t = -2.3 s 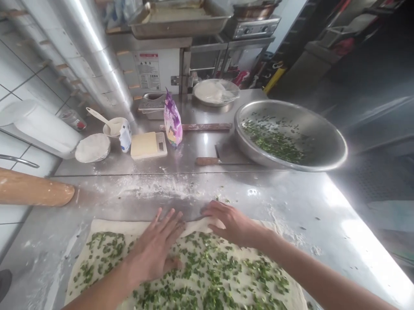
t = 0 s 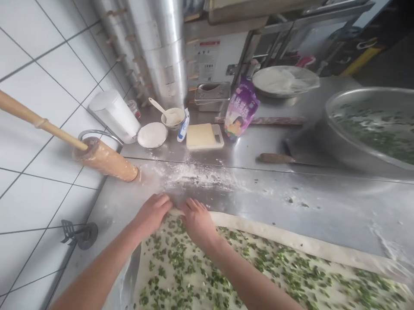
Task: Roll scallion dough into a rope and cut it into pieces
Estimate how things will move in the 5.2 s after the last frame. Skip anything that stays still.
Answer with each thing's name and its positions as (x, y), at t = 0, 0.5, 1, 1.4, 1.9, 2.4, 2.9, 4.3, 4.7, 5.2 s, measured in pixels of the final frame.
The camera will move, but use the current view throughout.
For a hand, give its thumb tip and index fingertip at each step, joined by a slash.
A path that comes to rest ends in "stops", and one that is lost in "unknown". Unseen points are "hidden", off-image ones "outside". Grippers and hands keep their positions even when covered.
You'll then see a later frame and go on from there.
scallion dough: (259, 271) (252, 281) (266, 295) (283, 309) (294, 309) outside outside outside outside outside
left hand: (162, 211)/(171, 212) (182, 247)/(188, 221) (239, 270)/(239, 231) (276, 289)/(278, 248) outside/(343, 271) outside (315, 300)/(320, 264) (228, 294)/(235, 261) outside/(295, 280) outside
right hand: (188, 214)/(180, 211) (213, 225)/(206, 215) (254, 243)/(248, 242) (299, 259)/(283, 245) (385, 282)/(362, 275) outside outside/(406, 308) (262, 278)/(247, 257) (332, 305)/(314, 289) outside

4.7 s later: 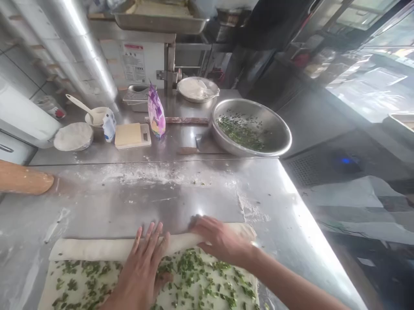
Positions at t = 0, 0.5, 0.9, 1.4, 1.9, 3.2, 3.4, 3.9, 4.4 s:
scallion dough: (155, 276) (161, 272) (164, 271) (160, 281) (153, 279) (159, 297) (154, 302) (163, 295) (148, 302)
left hand: (173, 266)/(176, 236) (225, 275)/(226, 243) (238, 266)/(252, 244) (194, 275)/(206, 250) (58, 265)/(73, 259) (191, 297)/(192, 264) (211, 302)/(214, 270) (243, 293)/(261, 274) outside/(236, 287)
right hand: (195, 244)/(187, 238) (242, 248)/(230, 241) (257, 260)/(246, 247) (226, 274)/(228, 248) (92, 255)/(88, 254) (218, 271)/(206, 265) (242, 277)/(229, 258) (273, 298)/(266, 272) unknown

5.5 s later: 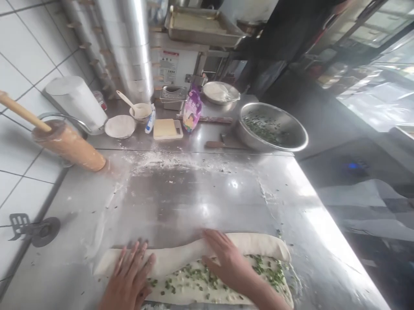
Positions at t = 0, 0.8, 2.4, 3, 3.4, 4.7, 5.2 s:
scallion dough: (191, 267) (210, 287) (197, 280) (193, 278) (184, 288) (203, 308) (201, 295)
left hand: (151, 277)/(158, 254) (242, 279)/(266, 266) (122, 295)/(139, 279) (74, 291)/(94, 277) (158, 299)/(175, 276) outside outside/(236, 287)
right hand: (203, 257)/(195, 237) (294, 280)/(287, 264) unknown

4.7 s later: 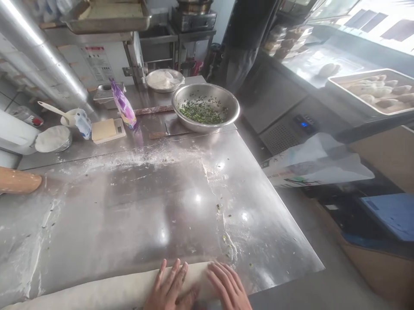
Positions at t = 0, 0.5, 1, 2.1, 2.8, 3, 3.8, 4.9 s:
scallion dough: (120, 292) (126, 281) (114, 283) (125, 259) (177, 260) (174, 260) (147, 265) (152, 267)
left hand: (189, 293)/(196, 278) (174, 292)/(169, 263) (143, 283)/(144, 268) (107, 286)/(101, 263) (76, 302)/(82, 278) (77, 304)/(79, 276) (27, 303)/(35, 285) (93, 291)/(96, 270)
right hand: (201, 302)/(200, 268) outside/(193, 262) (217, 278)/(217, 246) (201, 203)/(196, 185) (207, 255)/(200, 242) (206, 256)/(200, 236) (110, 287)/(107, 262) (173, 266)/(174, 246)

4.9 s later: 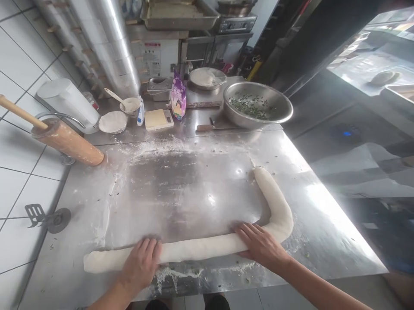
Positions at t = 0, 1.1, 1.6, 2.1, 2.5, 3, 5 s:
scallion dough: (217, 246) (220, 245) (217, 246) (219, 253) (216, 250) (213, 250) (198, 254)
left hand: (162, 259)/(161, 242) (82, 262)/(83, 250) (54, 263)/(66, 254) (110, 274)/(114, 249) (184, 251)/(188, 247) (165, 259)/(160, 244) (139, 275)/(142, 254)
right hand: (236, 249)/(235, 231) (265, 249)/(264, 232) (272, 248)/(271, 232) (261, 255)/(252, 228) (210, 264)/(211, 244) (248, 255)/(248, 235) (241, 266)/(237, 239)

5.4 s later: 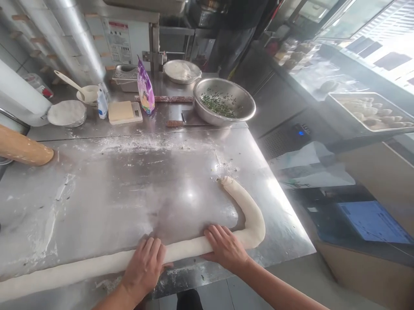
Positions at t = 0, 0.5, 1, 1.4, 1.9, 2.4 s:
scallion dough: (136, 258) (153, 254) (183, 244) (171, 245) stops
left hand: (171, 260)/(166, 245) (147, 260)/(146, 243) (46, 277)/(45, 258) (18, 283)/(18, 262) outside outside
right hand: (200, 257)/(202, 233) (239, 243)/(240, 229) (240, 238)/(239, 226) (184, 254)/(182, 228) (139, 255)/(140, 241) (178, 247)/(180, 230)

